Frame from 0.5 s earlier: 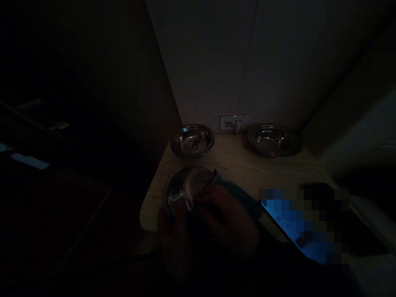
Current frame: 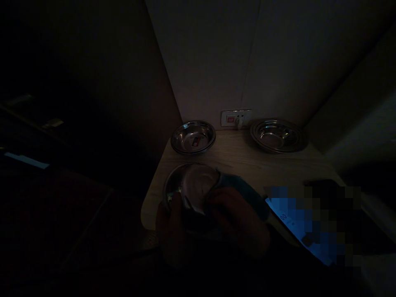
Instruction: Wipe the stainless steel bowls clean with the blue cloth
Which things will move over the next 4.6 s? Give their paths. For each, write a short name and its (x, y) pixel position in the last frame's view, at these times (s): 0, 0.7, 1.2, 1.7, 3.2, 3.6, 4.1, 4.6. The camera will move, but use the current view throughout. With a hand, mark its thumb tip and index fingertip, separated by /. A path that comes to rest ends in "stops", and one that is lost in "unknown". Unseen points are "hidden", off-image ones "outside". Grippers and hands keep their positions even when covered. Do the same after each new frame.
blue cloth: (240, 191) (236, 190) (238, 190) (237, 187) (227, 191) (229, 192) (225, 189) (224, 187)
right hand: (210, 207)/(204, 206) (227, 208)/(224, 200) (228, 204)/(225, 197) (229, 208)/(223, 198) (187, 196)/(182, 197) (194, 204)/(187, 204) (192, 201)/(187, 201) (190, 200)/(187, 200)

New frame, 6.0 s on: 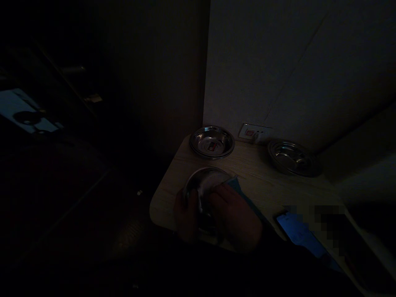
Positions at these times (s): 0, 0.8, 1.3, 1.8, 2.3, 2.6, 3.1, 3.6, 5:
upside-down stainless steel bowl: (207, 198) (207, 199) (207, 196) (209, 197) (209, 198) (209, 196) (215, 198) (214, 203) (208, 205)
blue cloth: (240, 194) (233, 185) (237, 193) (241, 195) (226, 203) (245, 196) (252, 200) (254, 201) (245, 201)
left hand: (194, 190)/(193, 188) (194, 189)/(193, 187) (194, 189)/(194, 188) (195, 190)/(193, 188) (194, 190)/(192, 188) (194, 190)/(194, 188) (200, 190)/(198, 188) (199, 189)/(198, 189) (194, 189)/(186, 194)
right hand: (208, 198)/(201, 196) (208, 194)/(202, 193) (206, 203)/(201, 201) (210, 205)/(204, 204) (213, 191)/(207, 189) (213, 204)/(207, 201) (236, 219)/(226, 212) (238, 223)/(227, 216) (219, 221)/(210, 220)

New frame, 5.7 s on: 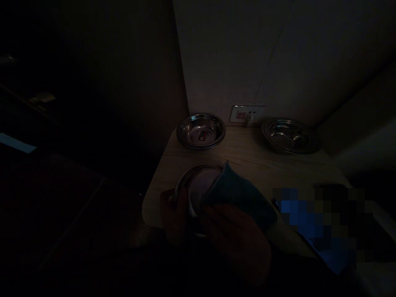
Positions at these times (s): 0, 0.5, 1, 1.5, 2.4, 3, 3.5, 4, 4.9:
blue cloth: (236, 192) (235, 186) (230, 189) (230, 183) (223, 183) (226, 178) (219, 184) (222, 176) (238, 170)
right hand: (205, 216)/(198, 214) (201, 213)/(196, 208) (201, 209)/(195, 204) (193, 207)/(190, 204) (193, 204)/(187, 196) (191, 198)/(187, 195) (190, 205)/(185, 200) (189, 199)/(183, 194) (245, 178)/(239, 170)

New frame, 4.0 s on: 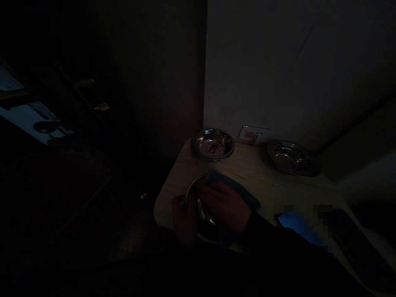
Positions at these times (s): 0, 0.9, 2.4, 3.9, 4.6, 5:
upside-down stainless steel bowl: (208, 210) (216, 207) hidden (211, 199) (206, 196) (206, 197)
blue cloth: (231, 187) (245, 184) (257, 203) (248, 200) (220, 191) (218, 190)
right hand: (201, 204)/(195, 200) (252, 192)/(246, 184) (274, 215)/(263, 200) (233, 220)/(226, 214) (205, 203)/(201, 205) (205, 204)/(201, 206)

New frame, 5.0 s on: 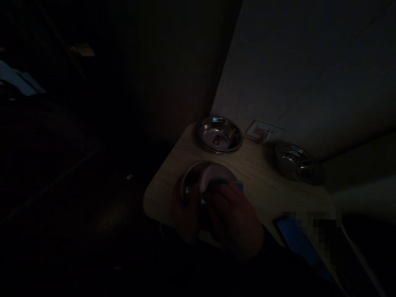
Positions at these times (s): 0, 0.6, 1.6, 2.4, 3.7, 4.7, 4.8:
upside-down stainless steel bowl: (207, 191) (209, 192) (213, 196) (212, 199) (214, 204) (215, 198) (217, 197)
blue cloth: (228, 187) (229, 188) (235, 195) (237, 188) (238, 188) (249, 208) (248, 207)
left hand: (194, 184)/(185, 175) (193, 182)/(188, 174) (195, 184)/(191, 175) (198, 184)/(196, 175) (200, 184)/(199, 175) (202, 196)/(198, 181) (199, 191)/(198, 178)
right hand: (210, 202)/(204, 202) (205, 203)/(200, 203) (220, 209)/(212, 207) (213, 203)/(206, 202) (212, 200)/(206, 198) (248, 227)/(245, 210) (247, 225)/(243, 210)

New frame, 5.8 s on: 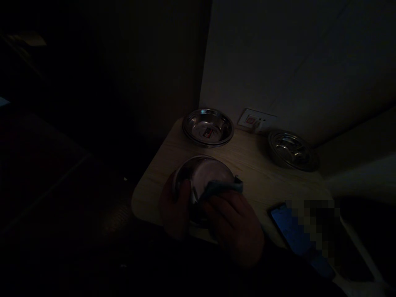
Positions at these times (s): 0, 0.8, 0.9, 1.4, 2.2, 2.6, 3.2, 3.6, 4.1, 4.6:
blue cloth: (222, 189) (219, 188) (227, 194) (237, 197) (231, 198) (230, 197) (219, 179) (219, 178) (223, 182) (225, 190)
right hand: (212, 214)/(202, 207) (211, 214)/(202, 209) (219, 219)/(207, 212) (224, 221)/(212, 214) (214, 219)/(203, 211) (213, 217)/(204, 207) (203, 205)/(196, 196) (204, 204)/(197, 196) (208, 203)/(201, 196) (211, 199)/(205, 195)

